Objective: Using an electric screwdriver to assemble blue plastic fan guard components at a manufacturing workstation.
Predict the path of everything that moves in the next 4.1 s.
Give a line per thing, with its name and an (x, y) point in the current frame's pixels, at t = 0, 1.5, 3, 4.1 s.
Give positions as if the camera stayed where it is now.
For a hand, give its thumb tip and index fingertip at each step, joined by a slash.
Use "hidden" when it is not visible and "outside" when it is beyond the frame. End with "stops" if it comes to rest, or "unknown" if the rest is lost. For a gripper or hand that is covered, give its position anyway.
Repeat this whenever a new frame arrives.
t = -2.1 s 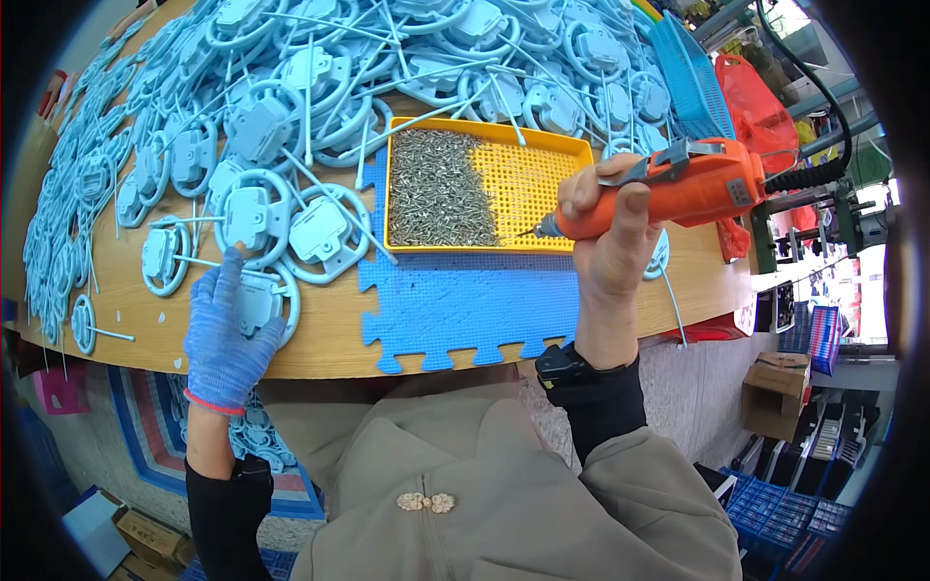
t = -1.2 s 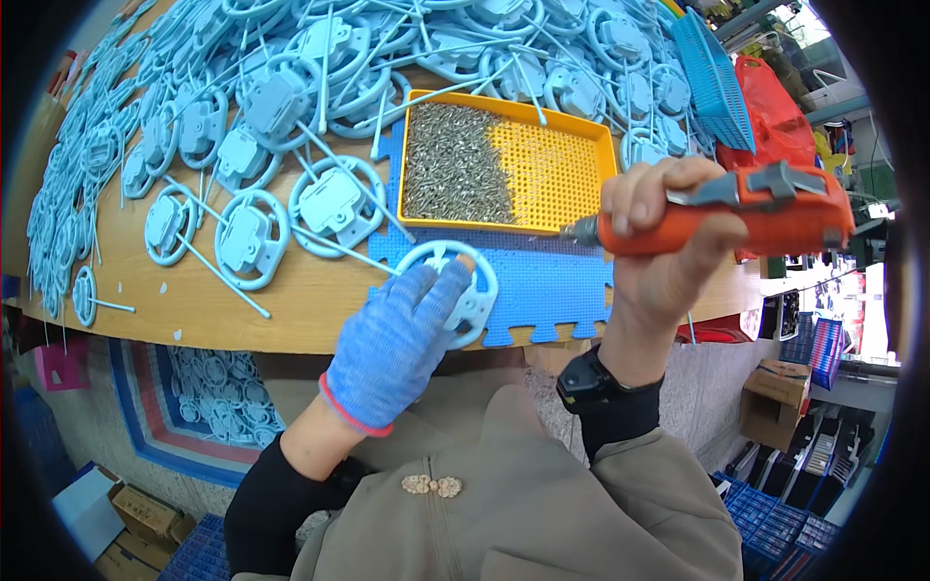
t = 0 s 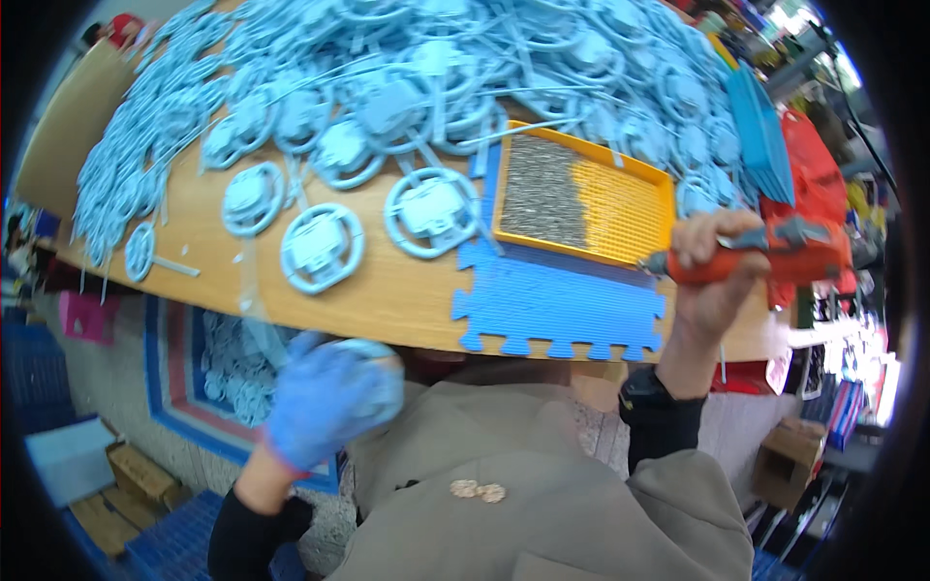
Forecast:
orange electric screwdriver: (756, 254) (678, 296) (717, 202) (691, 280)
blue plastic wheel with rod: (321, 247) (496, 304) hidden hidden
blue plastic wheel with rod: (253, 199) (253, 199) (242, 222) (499, 306)
left hand: (380, 408)/(381, 368) (504, 334)/(482, 253) (251, 249)/(236, 181) (508, 332)/(515, 254)
right hand: (767, 274)/(720, 223) (632, 363)/(604, 265) (699, 195)/(678, 181) (674, 327)/(613, 258)

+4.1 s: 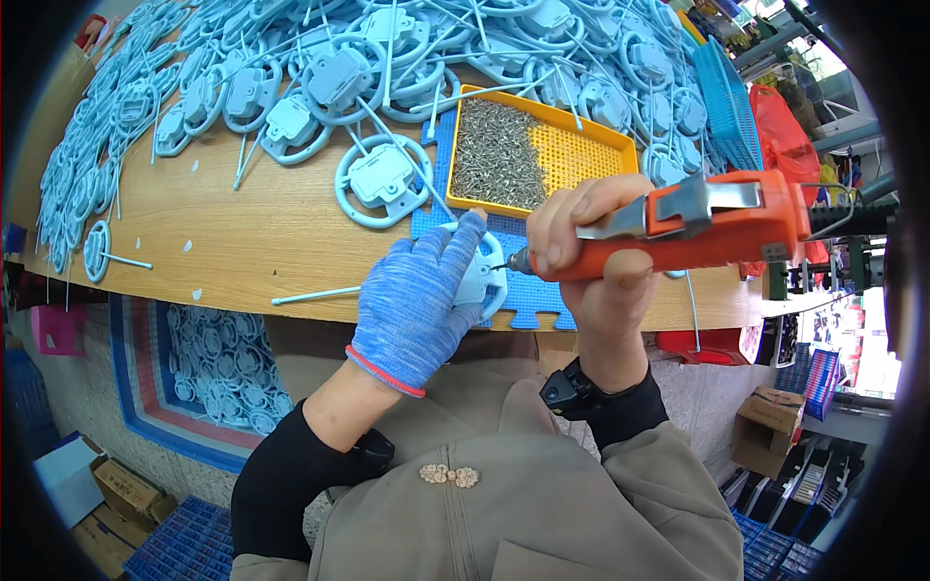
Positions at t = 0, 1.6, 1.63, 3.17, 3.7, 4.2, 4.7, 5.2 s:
orange electric screwdriver: (671, 229) (688, 154) (687, 153) (635, 218) (735, 177) (695, 154) (708, 153) (691, 180)
blue plastic wheel with rod: (384, 179) (389, 181) (387, 184) (467, 267) (463, 270) (463, 270) (463, 270) hidden
blue plastic wheel with rod: (343, 80) (343, 80) (343, 80) (343, 80) (371, 191) (337, 207) (342, 226) (477, 268)
left hand: (473, 304)/(477, 219) (376, 207)/(382, 129) (375, 210)/(381, 131) (477, 291)/(474, 221) (412, 224)/(389, 148) (345, 206)/(323, 138) (348, 235)/(303, 151) (487, 296)/(462, 200)
right hand: (656, 279)/(582, 211) (661, 142)/(643, 136) (661, 142)/(643, 136) (551, 286)/(527, 224) (734, 181)/(683, 144) (671, 142)/(651, 134) (688, 142)/(664, 128) (729, 247)/(587, 149)

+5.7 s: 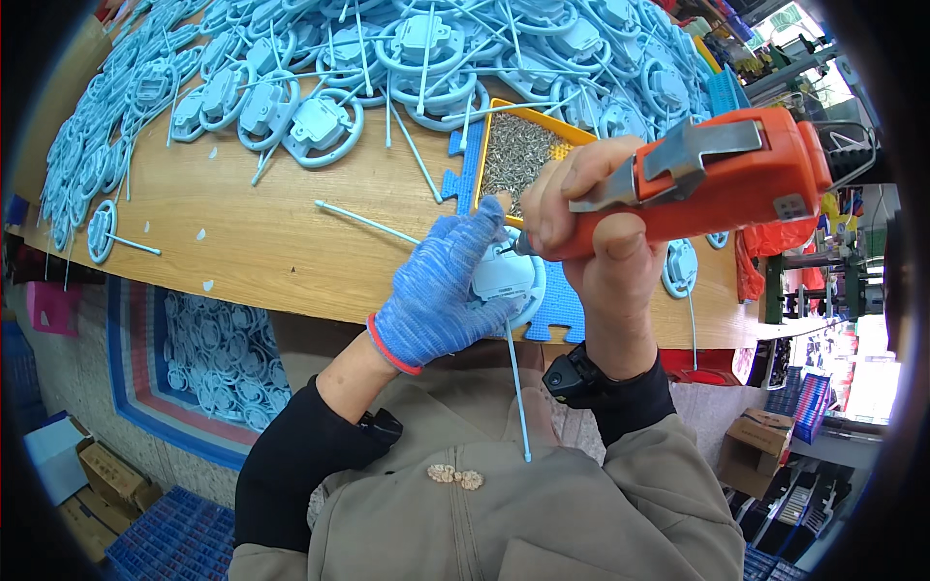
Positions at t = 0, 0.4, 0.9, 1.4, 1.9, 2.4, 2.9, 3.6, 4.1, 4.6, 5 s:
orange electric screwdriver: (683, 189) (655, 164) (716, 231) (728, 216) (724, 216) (736, 204) (711, 180) (748, 213) (675, 227) (630, 206) (734, 188)
blue plastic wheel with rod: (501, 279) (503, 292) (484, 312) hidden hidden hidden hidden hidden hidden hidden hidden
blue plastic wheel with rod: (267, 110) (267, 110) (267, 110) (263, 114) (312, 147) (319, 200) (305, 213) (495, 292) (499, 297) (497, 300) (406, 346)
blue plastic wheel with rod: (225, 94) (225, 94) (225, 94) (198, 90) (245, 158) (238, 189) stops
left hand: (512, 304)/(497, 202) (513, 303)/(497, 205) (540, 329)/(557, 292) (261, 106)/(238, 65) (329, 109)/(291, 94) (339, 227)/(335, 148) (311, 234)/(295, 151) (501, 330)/(535, 265) (515, 315)/(495, 236) (528, 313)/(514, 245) (420, 365)/(424, 315)
right hand: (631, 241)/(573, 173) (577, 214)/(546, 177) (720, 253)/(664, 197) (729, 231)/(691, 193) (722, 226)/(689, 193) (731, 201)/(701, 178) (689, 166)/(673, 158) (759, 227)/(713, 181) (616, 269)/(590, 217) (533, 277)/(523, 216) (719, 181)/(695, 162)

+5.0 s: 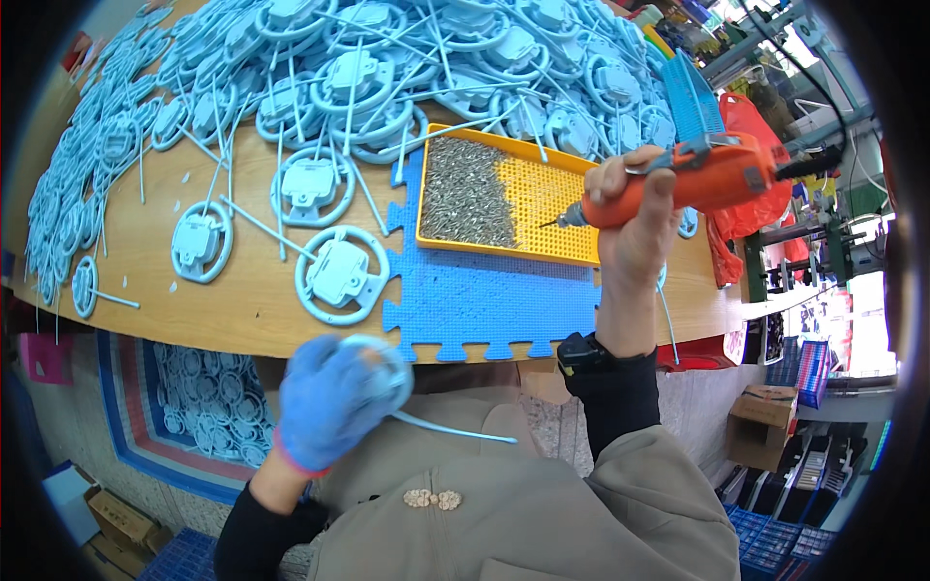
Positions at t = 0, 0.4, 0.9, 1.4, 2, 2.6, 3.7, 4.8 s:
orange electric screwdriver: (680, 180) (653, 168) (650, 167) (640, 227) (535, 200) (493, 178) (647, 163) (579, 297)
blue plastic wheel with rod: (341, 273) (341, 273) (347, 273) (386, 298) (400, 298) (403, 299) hidden hidden
blue plastic wheel with rod: (311, 186) (311, 186) (311, 186) (311, 186) (311, 186) (311, 186) (320, 213) (427, 307)
left hand: (385, 395)/(379, 348) (234, 412)/(208, 370) (320, 296)/(352, 238) (389, 322)/(380, 253) (420, 314)/(401, 240) (424, 312)/(418, 249) (313, 244)/(322, 157) (453, 323)/(436, 245)
right hand: (661, 176)/(635, 159) (632, 161)/(611, 152) (624, 154)/(608, 156) (674, 265)/(572, 202) (439, 248)/(451, 207) (419, 231)/(419, 199) (616, 155)/(600, 154) (484, 361)/(469, 285)

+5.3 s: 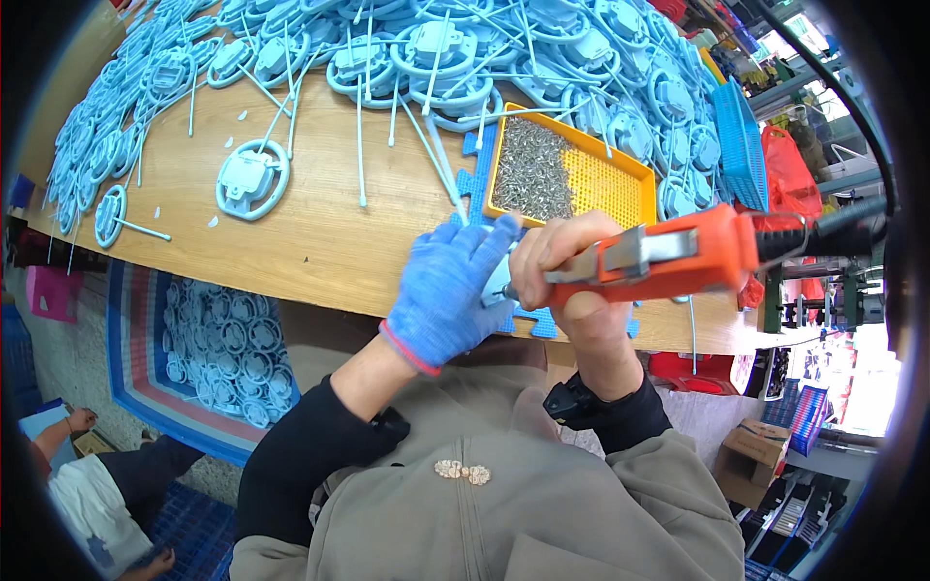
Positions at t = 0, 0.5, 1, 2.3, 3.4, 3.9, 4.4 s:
orange electric screwdriver: (647, 261) (714, 192) (705, 185) (683, 262) (695, 234) (782, 347) (776, 336)
blue plastic wheel with rod: (251, 179) (251, 179) (273, 200) (510, 271) hidden hidden hidden
blue plastic wheel with rod: hidden hidden hidden hidden (701, 220) (701, 220) (630, 187)
left hand: (505, 300)/(507, 222) (233, 255)/(205, 193) (271, 239)/(265, 160) (521, 296)/(532, 226) unknown
right hand: (578, 317)/(546, 255) (691, 181)/(676, 171) (679, 169)/(666, 164) (600, 294)/(588, 247) (678, 279)/(674, 212) (758, 342)/(765, 328) (768, 343)/(776, 331)

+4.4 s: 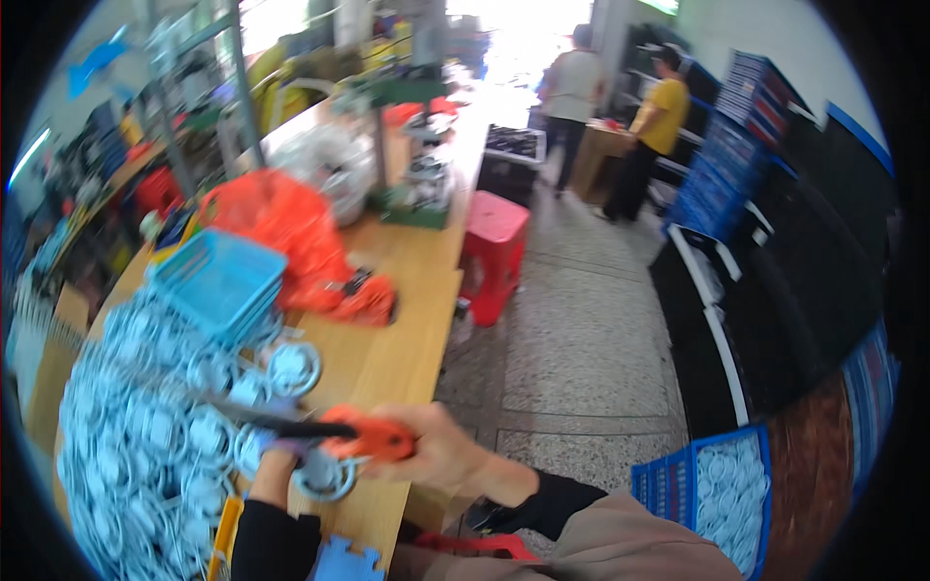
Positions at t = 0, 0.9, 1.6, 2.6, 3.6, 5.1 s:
orange electric screwdriver: (366, 434) (372, 437) (328, 476) (211, 474) (210, 523) outside
blue plastic wheel with rod: (325, 471) (325, 471) outside outside outside outside
blue plastic wheel with rod: (262, 450) (320, 464) outside outside outside outside
left hand: (308, 422)/(299, 410) (367, 435)/(362, 426) outside outside outside outside
right hand: (366, 473)/(362, 428) (376, 477)/(370, 428) (317, 513)/(310, 484) (198, 490)/(202, 478) (196, 535)/(195, 508) outside

